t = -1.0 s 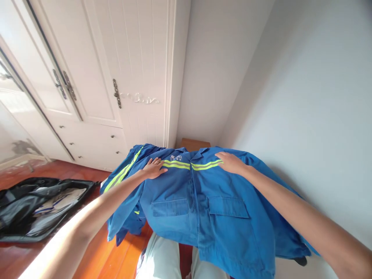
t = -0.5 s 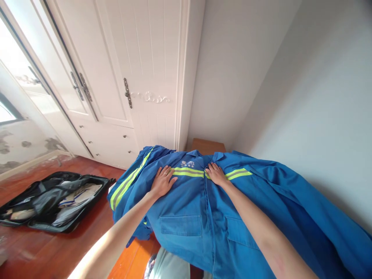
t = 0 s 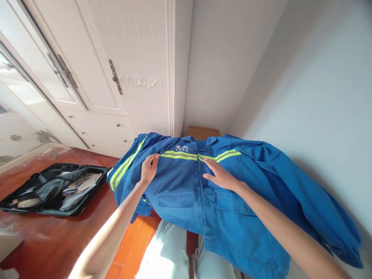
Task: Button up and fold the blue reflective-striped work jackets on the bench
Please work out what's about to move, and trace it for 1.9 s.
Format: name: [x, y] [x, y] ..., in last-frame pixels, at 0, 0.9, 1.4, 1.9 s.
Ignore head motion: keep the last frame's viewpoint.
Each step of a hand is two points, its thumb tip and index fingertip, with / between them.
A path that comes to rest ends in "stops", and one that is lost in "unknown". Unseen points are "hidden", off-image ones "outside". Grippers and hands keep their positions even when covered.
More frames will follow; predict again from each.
blue work jacket with reflective stripes and chest logo: [205, 191] [207, 201] [205, 206] [203, 200]
left hand: [157, 158]/[161, 158] [159, 235]/[155, 233] [134, 224]/[134, 232] [115, 202]/[104, 200]
right hand: [205, 174]/[204, 160] [292, 268]/[285, 265] unknown

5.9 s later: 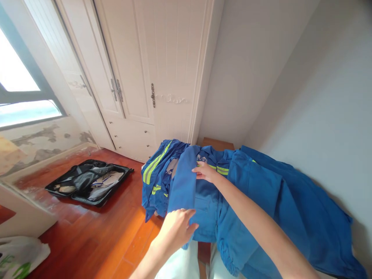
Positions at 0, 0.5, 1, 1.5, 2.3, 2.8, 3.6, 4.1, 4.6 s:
blue work jacket with reflective stripes and chest logo: [221, 205] [220, 199] [221, 197] [222, 198] [222, 195] [218, 191] [218, 195] [223, 200] [223, 205]
left hand: [195, 219]/[195, 212] [187, 196]/[184, 192] [223, 199]/[215, 185] [183, 169]/[178, 162] [181, 166]/[183, 160] [177, 165]/[177, 164] [180, 162]/[176, 158] stops
right hand: [190, 168]/[193, 165] [193, 164]/[194, 163] [201, 161]/[202, 160] [209, 173]/[211, 172] [222, 163]/[221, 159] [201, 150]/[196, 150] [219, 180]/[215, 178] [222, 238]/[227, 231] unknown

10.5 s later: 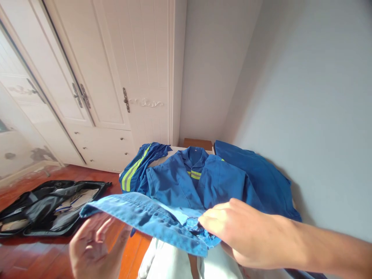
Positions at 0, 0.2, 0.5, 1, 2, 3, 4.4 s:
blue work jacket with reflective stripes and chest logo: [195, 194] [185, 185] [189, 162] [197, 172] [203, 167] stops
left hand: [125, 228]/[98, 215] [130, 200]/[80, 184] [161, 139]/[151, 130] [177, 151]/[171, 154] [151, 166]/[146, 163] [176, 155]/[174, 150] [151, 189]/[142, 187]
right hand: [232, 234]/[217, 240] [222, 203]/[214, 212] [223, 144]/[214, 149] [212, 155]/[208, 155] [250, 157]/[251, 154] [214, 166]/[213, 158] [244, 203]/[239, 197]

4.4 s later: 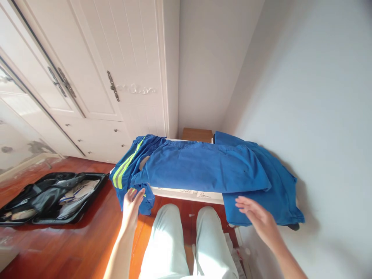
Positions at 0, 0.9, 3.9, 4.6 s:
blue work jacket with reflective stripes and chest logo: [201, 167] [200, 168] [253, 169] [253, 169]
left hand: [143, 189]/[134, 186] [140, 177]/[142, 173] [241, 173]/[242, 162] [232, 222]/[240, 209]
right hand: [243, 206]/[238, 198] [242, 187]/[243, 187] [280, 153]/[270, 154] [236, 139]/[236, 140]

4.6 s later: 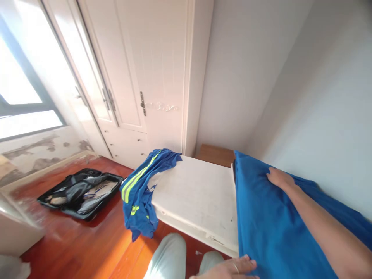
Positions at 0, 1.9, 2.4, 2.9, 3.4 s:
blue striped work jacket with white inner patch: [141, 186] [221, 212] [218, 227] [214, 246] outside
left hand: outside [160, 197]/[167, 191] unknown
right hand: [265, 171]/[264, 171] [260, 67]/[262, 73] unknown

